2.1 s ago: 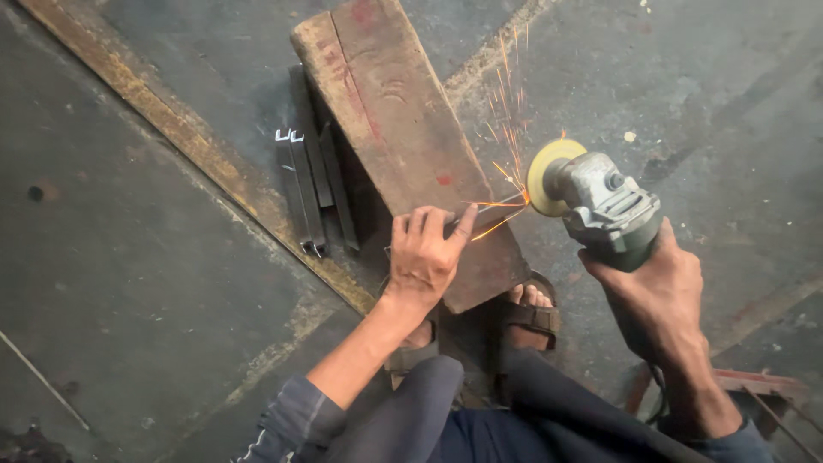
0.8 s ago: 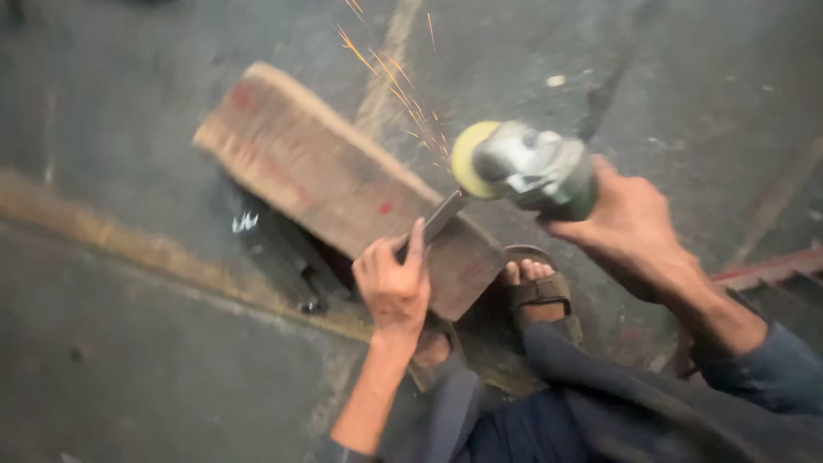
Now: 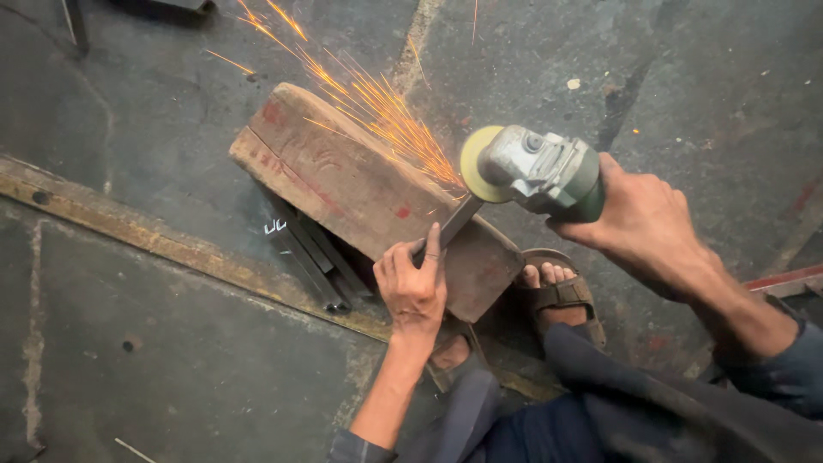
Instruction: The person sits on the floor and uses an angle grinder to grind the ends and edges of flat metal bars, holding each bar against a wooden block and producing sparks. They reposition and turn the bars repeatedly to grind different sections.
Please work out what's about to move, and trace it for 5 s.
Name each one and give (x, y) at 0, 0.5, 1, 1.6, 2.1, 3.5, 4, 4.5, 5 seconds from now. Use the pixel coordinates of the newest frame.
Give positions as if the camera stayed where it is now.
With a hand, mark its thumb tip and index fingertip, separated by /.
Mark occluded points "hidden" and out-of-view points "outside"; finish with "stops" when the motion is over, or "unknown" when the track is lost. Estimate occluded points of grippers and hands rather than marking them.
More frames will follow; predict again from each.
green angle grinder with yellow disc: (559, 177) (567, 176) (568, 179) (574, 181) (577, 170) (597, 189) (601, 187) (600, 189) (608, 187)
dark square metal bar: (438, 237) (441, 237) (441, 237) (445, 240) (446, 243) (449, 236) (456, 237) (461, 241) (461, 246)
left hand: (440, 250)/(434, 224) (441, 253)/(437, 224) (439, 255)/(435, 225) (443, 253)/(439, 225) (432, 260)/(445, 224) (438, 256)/(438, 228) (442, 264)/(444, 231) (441, 270)/(446, 235) (440, 274)/(445, 236)
right hand: (557, 228)/(585, 170) (564, 228)/(593, 170) (564, 227)/(594, 174) (562, 226)/(594, 168) (571, 217)/(603, 168) (577, 233)/(606, 174) (581, 232)/(625, 185) (579, 227)/(618, 176) (581, 230)/(616, 178)

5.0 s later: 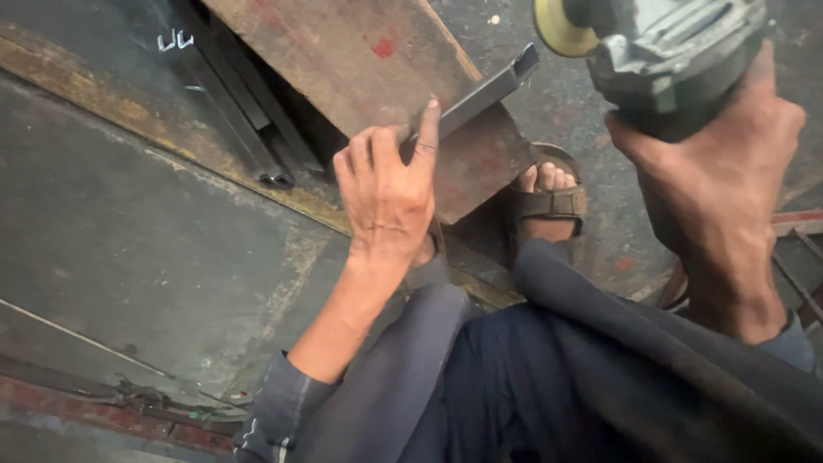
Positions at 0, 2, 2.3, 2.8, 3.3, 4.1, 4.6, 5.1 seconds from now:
green angle grinder with yellow disc: (676, 64) hidden (662, 57) (656, 57) (658, 74) (646, 92) (639, 95) (647, 73)
dark square metal bar: (450, 118) (479, 74) (457, 106) (456, 105) (453, 110) (446, 100) (446, 109) (454, 106)
left hand: (414, 152)/(433, 100) (475, 96)/(456, 76) (437, 136)/(444, 88) (435, 133)/(442, 87) (430, 142)/(440, 90) (439, 133)/(437, 86) (438, 142)/(441, 93) (438, 146)/(445, 99)
right hand: (616, 121)/(692, 53) (580, 95)/(614, 14) (610, 116)/(673, 44) (601, 114)/(664, 45) (608, 125)/(676, 62) (598, 137)/(664, 77) (596, 144)/(661, 84) (601, 123)/(672, 63)

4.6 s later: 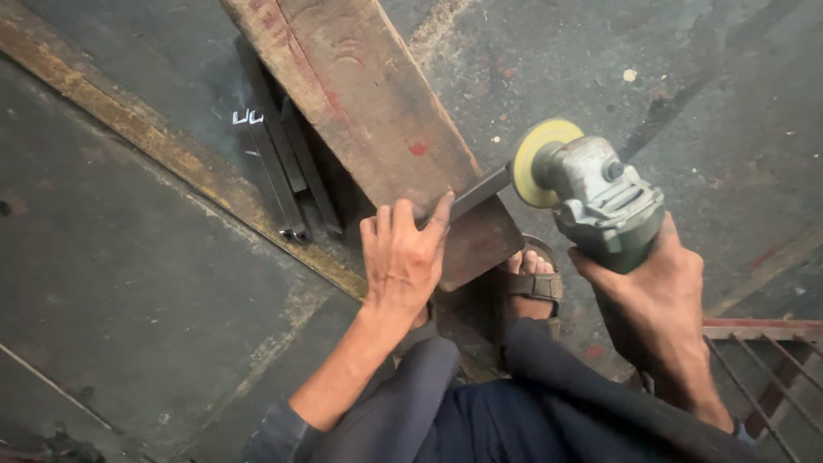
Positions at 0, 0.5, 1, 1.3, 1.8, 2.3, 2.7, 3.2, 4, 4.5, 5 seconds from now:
green angle grinder with yellow disc: (611, 219) (617, 203) (634, 228) (632, 224) (639, 216) (642, 223) (621, 221) (646, 207) (689, 199) (678, 203) (673, 214)
dark square metal bar: (262, 176) (262, 176) (262, 176) (262, 176) (262, 176) (262, 176) (262, 176) (262, 176) (263, 172) (199, 166) (438, 195)
left hand: (442, 233)/(450, 194) (441, 236)/(453, 199) (446, 244)/(463, 210) (448, 245)/(465, 210) (444, 243)/(464, 210) (437, 235)/(457, 197) (437, 233)/(458, 195) (447, 229)/(449, 193) (288, 187)/(265, 191) (216, 176)/(237, 167) (426, 223)/(427, 192)
right hand: (577, 253)/(628, 212) (581, 236)/(635, 197) (597, 261)/(648, 222) (595, 258)/(651, 219) (604, 250)/(647, 207) (610, 257)/(651, 219) (595, 260)/(633, 217) (613, 241)/(659, 202) (651, 234)/(671, 212) (646, 238)/(671, 217) (634, 252)/(663, 213)

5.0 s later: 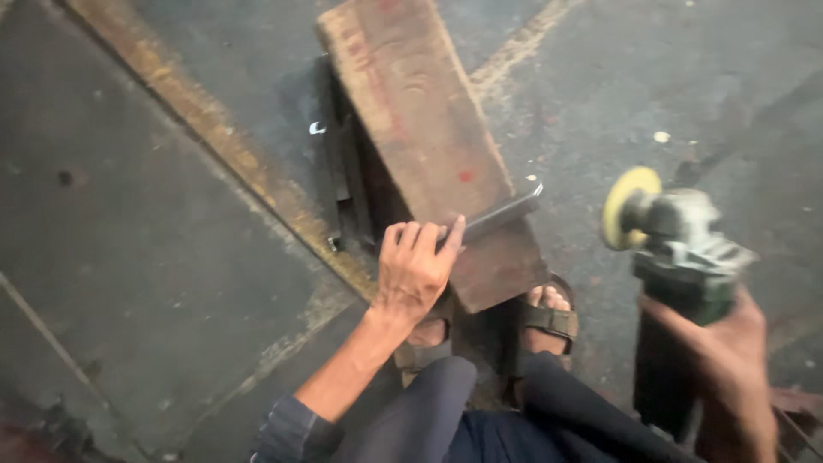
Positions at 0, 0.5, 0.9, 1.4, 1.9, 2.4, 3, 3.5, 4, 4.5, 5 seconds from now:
green angle grinder with yellow disc: (689, 273) (635, 252) (630, 247) (630, 247) (632, 251) (631, 251) (589, 228) (595, 229) (615, 245) (631, 252) (624, 264)
dark square metal bar: (473, 225) (484, 235) (482, 235) (486, 233) (486, 235) (484, 234) (478, 234) (470, 233) (473, 221) (478, 189) (489, 232)
left hand: (455, 250)/(461, 221) (460, 253)/(473, 224) (458, 252)/(473, 224) (457, 253)/(472, 224) (457, 253)/(472, 224) (458, 254)/(472, 225) (466, 220)/(475, 204) (453, 240)/(463, 213) (429, 222)/(463, 199) (493, 202)/(491, 163) (465, 244)/(485, 215)
right hand: (649, 304)/(679, 271) (602, 278)/(646, 246) (597, 276)/(642, 240) (600, 277)/(644, 245) (600, 282)/(647, 249) (599, 280)/(641, 251) (569, 261)/(617, 216) (569, 259)/(607, 227) (590, 273)/(623, 248) (602, 279)/(638, 258) (596, 292)/(630, 267)

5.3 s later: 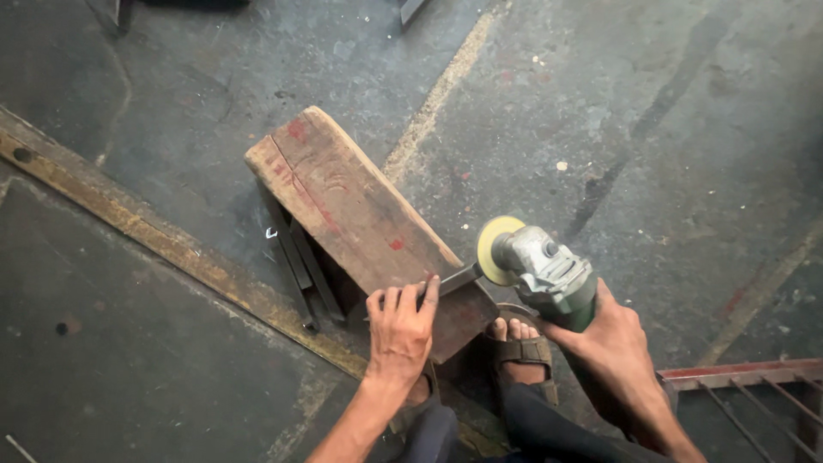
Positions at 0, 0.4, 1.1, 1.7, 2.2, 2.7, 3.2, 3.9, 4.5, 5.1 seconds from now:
green angle grinder with yellow disc: (557, 284) (557, 285) (566, 280) (570, 285) (573, 277) (572, 276) (574, 285) (577, 268) (566, 294) (573, 275)
left hand: (424, 307)/(435, 276) (429, 310)/(437, 277) (435, 309)/(439, 276) (435, 312)/(438, 278) (435, 314)/(438, 278) (435, 313)/(438, 278) (433, 308)/(438, 276) (446, 309)/(440, 279) (436, 318)/(441, 292) (422, 298)/(428, 274)
right hand: (544, 324)/(576, 282) (540, 321)/(576, 284) (546, 317)/(591, 281) (545, 318)/(592, 286) (550, 309)/(594, 276) (547, 307)/(587, 273) (551, 318)/(588, 279) (556, 301)/(588, 265) (547, 327)/(577, 278) (556, 308)/(588, 273)

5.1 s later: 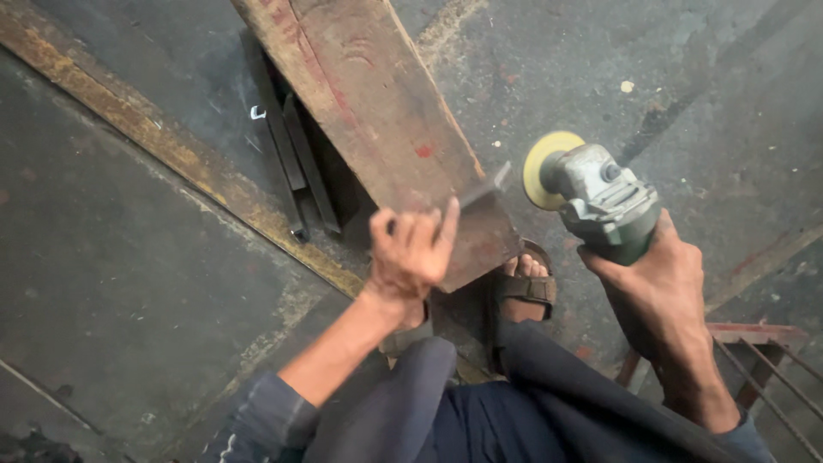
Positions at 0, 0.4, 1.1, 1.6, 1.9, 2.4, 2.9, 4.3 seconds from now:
green angle grinder with yellow disc: (612, 216) (655, 223) (656, 223) (619, 237) (615, 227) stops
dark square metal bar: (447, 210) (156, 45) hidden hidden hidden hidden hidden hidden
dark square metal bar: (279, 175) (279, 175) (342, 168) (451, 217) stops
left hand: (438, 219)/(451, 191) (166, 8)/(106, 3) (323, 217)/(304, 193) (407, 243)/(419, 212) stops
right hand: (586, 250)/(626, 217) (619, 257)/(658, 223) (620, 255)/(646, 223) (587, 267)/(628, 225) (583, 260)/(623, 217) stops

